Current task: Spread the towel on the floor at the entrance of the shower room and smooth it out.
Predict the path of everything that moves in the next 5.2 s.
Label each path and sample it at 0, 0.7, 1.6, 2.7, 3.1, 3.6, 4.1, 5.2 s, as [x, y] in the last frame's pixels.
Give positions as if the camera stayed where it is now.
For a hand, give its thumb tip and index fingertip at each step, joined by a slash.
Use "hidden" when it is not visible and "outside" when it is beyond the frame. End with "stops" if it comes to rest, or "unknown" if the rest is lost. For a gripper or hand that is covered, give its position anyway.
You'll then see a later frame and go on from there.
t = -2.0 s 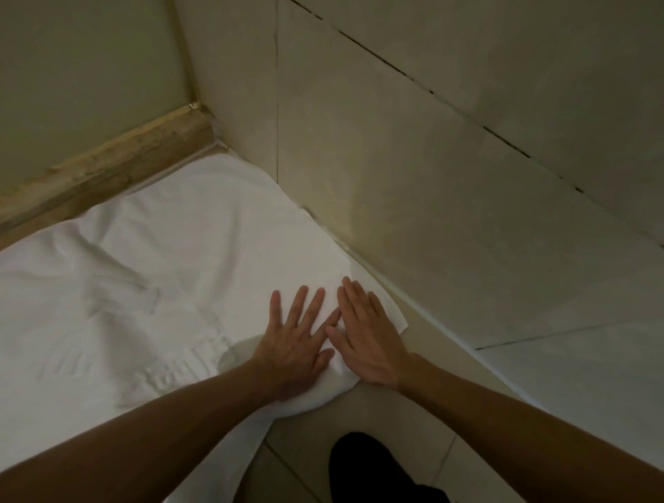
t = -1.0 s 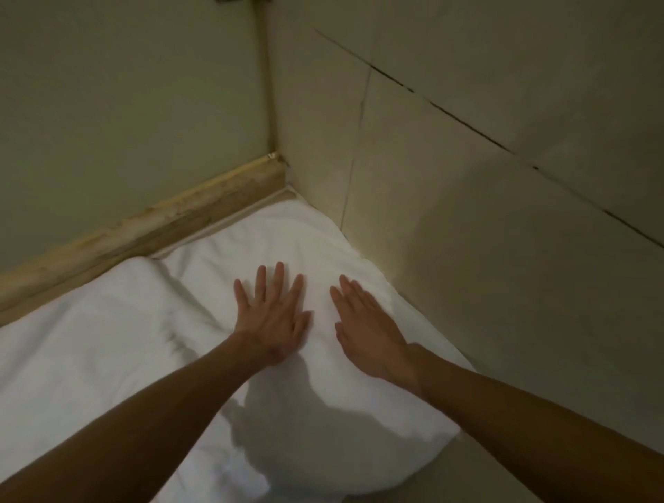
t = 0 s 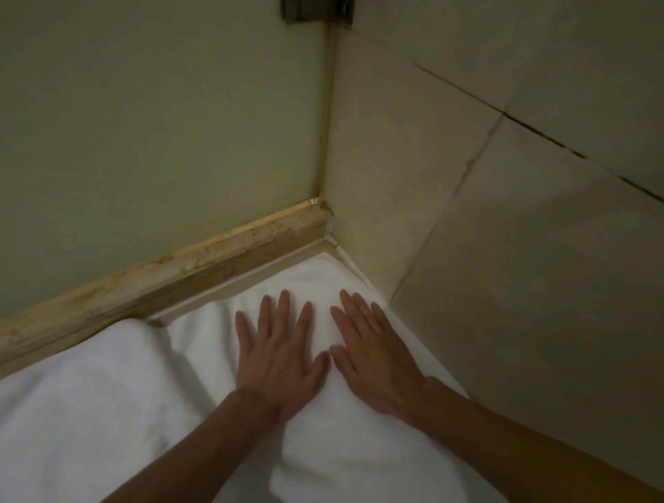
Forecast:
white embossed towel: [207, 446] [220, 430] [214, 427] [190, 488] [191, 497] outside outside outside
left hand: [330, 346]/[308, 293] [326, 299]/[316, 264] [316, 291]/[309, 256] outside/[445, 452] outside/[439, 486] outside/[444, 496] outside outside
right hand: [331, 342]/[333, 301] [326, 303]/[326, 269] [317, 293]/[320, 258] [448, 500]/[458, 433] outside/[484, 461] outside/[486, 461] outside/[309, 468] outside

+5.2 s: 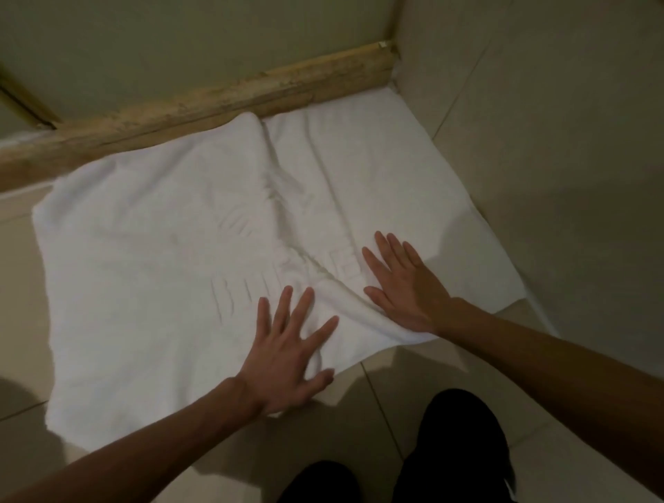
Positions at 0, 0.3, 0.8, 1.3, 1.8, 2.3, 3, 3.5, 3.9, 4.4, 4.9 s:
white embossed towel: [265, 249] [265, 248] [277, 245] [269, 255] [270, 228] [265, 215] [267, 217] [264, 212] [266, 217] [267, 233] [277, 254]
left hand: [336, 364]/[336, 314] [348, 348]/[339, 294] [325, 365]/[322, 318] [326, 321]/[310, 270] [301, 167]/[278, 129] [256, 166]/[227, 134] [242, 173]/[215, 140] [279, 158]/[260, 127] [269, 161]/[254, 132] [304, 207]/[280, 175] [291, 240]/[278, 207]
right hand: [368, 285]/[368, 246] [355, 274]/[354, 236] [349, 277]/[347, 239] [344, 266]/[345, 231] [314, 171]/[313, 139] [292, 167]/[291, 138] [296, 165]/[292, 136] [281, 159]/[276, 128] [277, 160]/[275, 135] [293, 172]/[286, 141] [300, 213]/[299, 182]

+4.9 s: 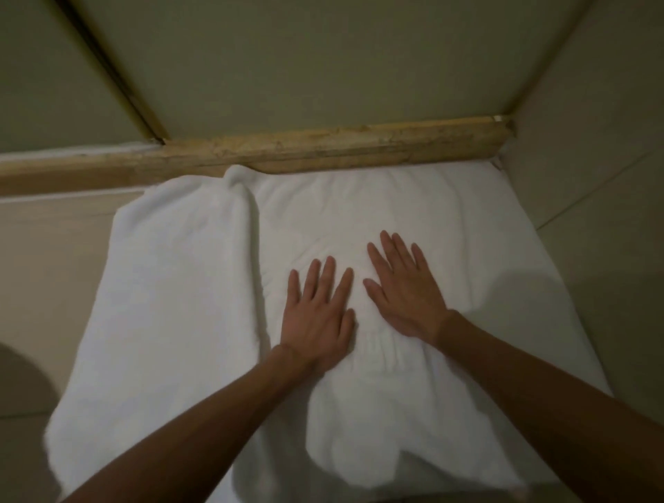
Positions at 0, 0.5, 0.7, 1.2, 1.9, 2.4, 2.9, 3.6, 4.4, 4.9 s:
white embossed towel: [332, 316] [346, 321] [350, 316] [350, 315] [330, 322] [320, 326] [313, 331] [330, 322] [323, 321] [318, 313]
left hand: [351, 307]/[347, 266] [239, 329]/[224, 287] [211, 353]/[192, 313] [186, 383]/[167, 340] [120, 429]/[92, 386] [46, 466]/[35, 439] [26, 482]/[5, 447] [46, 481]/[31, 454] [256, 317]/[242, 275] [233, 282]/[215, 242]
right hand: [368, 278]/[374, 243] [318, 313]/[324, 269] [301, 351]/[306, 303] [302, 368]/[307, 320] [306, 369]/[310, 319] [297, 373]/[304, 318] [244, 448]/[239, 391] [253, 432]/[249, 377] [310, 349]/[320, 303] [296, 320]/[308, 284]

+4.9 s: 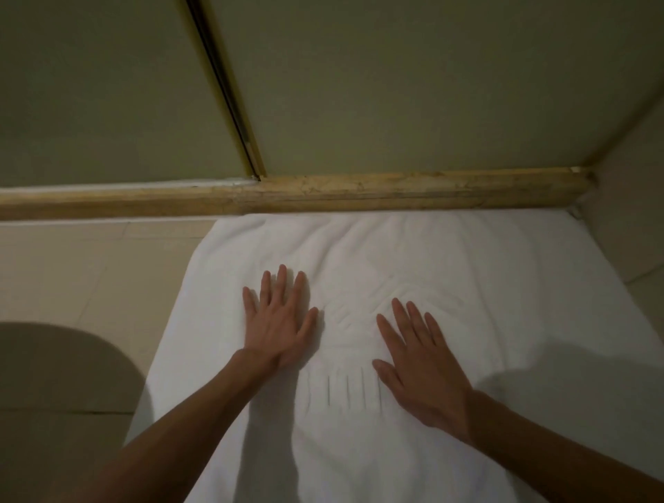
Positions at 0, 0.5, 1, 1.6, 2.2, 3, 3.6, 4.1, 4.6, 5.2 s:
white embossed towel: [394, 347] [395, 321] [386, 311] [390, 314] [389, 314] [387, 313] [387, 319] [387, 318] [389, 319] [390, 349]
left hand: [314, 309]/[299, 269] [298, 262]/[283, 232] [266, 244]/[239, 222] [279, 235]/[251, 215] [437, 244]/[429, 213] [356, 241]/[345, 213] [286, 241]/[270, 217] [262, 237]/[243, 214] [282, 236]/[261, 211] [402, 308]/[392, 269]
right hand: [377, 352]/[383, 318] [338, 274]/[344, 241] [341, 279]/[351, 258] [338, 274]/[343, 245] [448, 248]/[443, 216] [437, 257]/[441, 229] [435, 258]/[441, 229] [437, 258]/[441, 229] [432, 260]/[438, 229] [431, 319]/[435, 281]

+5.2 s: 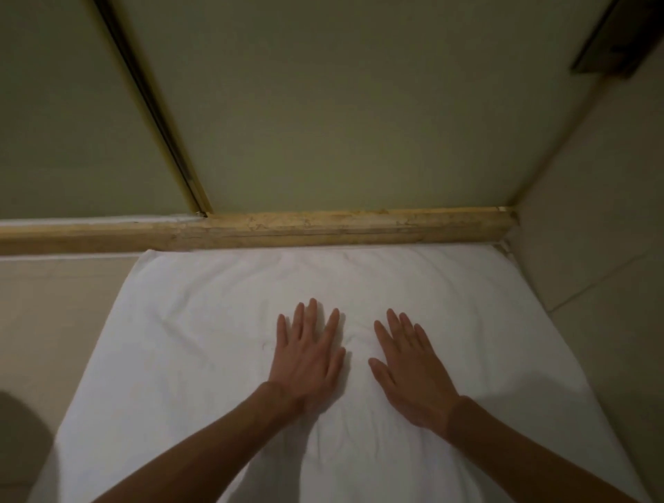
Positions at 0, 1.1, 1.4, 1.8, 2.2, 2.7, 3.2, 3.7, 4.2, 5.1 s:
white embossed towel: [332, 389] [338, 391] [338, 389] [339, 390] [337, 399] [332, 410] [336, 409] [340, 408] [338, 406] [330, 416]
left hand: [343, 346]/[335, 305] [230, 357]/[220, 318] [172, 362]/[159, 327] [159, 364]/[143, 332] [191, 375]/[175, 333] [328, 453]/[316, 393] [329, 471]/[318, 412] [186, 467]/[174, 411] [107, 485]/[99, 433] outside/[233, 450]
right hand: [372, 356]/[377, 316] [367, 373]/[376, 331] [368, 372]/[377, 332] [368, 373]/[377, 332] [372, 398]/[376, 347] [387, 464]/[389, 401] [381, 476]/[386, 410] [381, 475]/[387, 412] [382, 477]/[385, 411] outside/[357, 448]

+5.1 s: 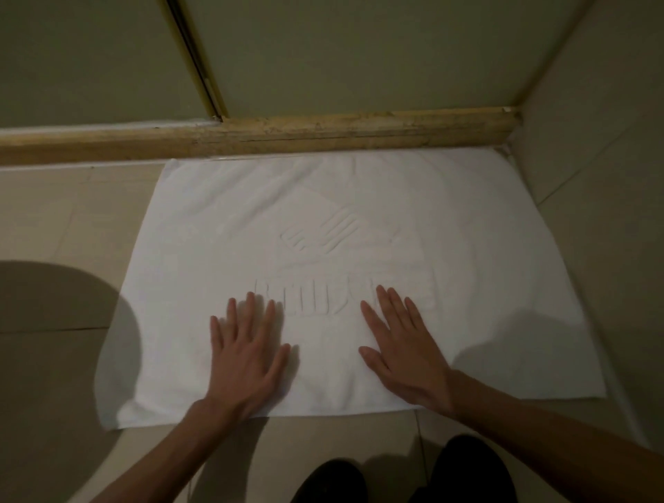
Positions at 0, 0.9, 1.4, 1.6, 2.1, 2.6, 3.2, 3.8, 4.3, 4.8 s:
white embossed towel: [344, 275] [350, 272] [349, 271] [348, 273] [339, 278] [330, 275] [338, 265] [362, 258] [358, 254] [355, 253]
left hand: [287, 344]/[269, 300] [237, 350]/[216, 312] [174, 358]/[156, 322] [187, 356]/[165, 318] [312, 312]/[301, 270] [361, 326]/[356, 288] [393, 326]/[383, 287] [524, 371]/[528, 329] [531, 381]/[539, 334] [513, 310]/[512, 270]
right hand: [362, 343]/[366, 300] [339, 368]/[343, 321] [338, 366]/[342, 320] [338, 366]/[342, 321] [370, 332]/[376, 294] [407, 328]/[410, 292] [445, 319]/[451, 286] [524, 353]/[547, 320] [538, 369]/[556, 334] [513, 306]/[530, 274]

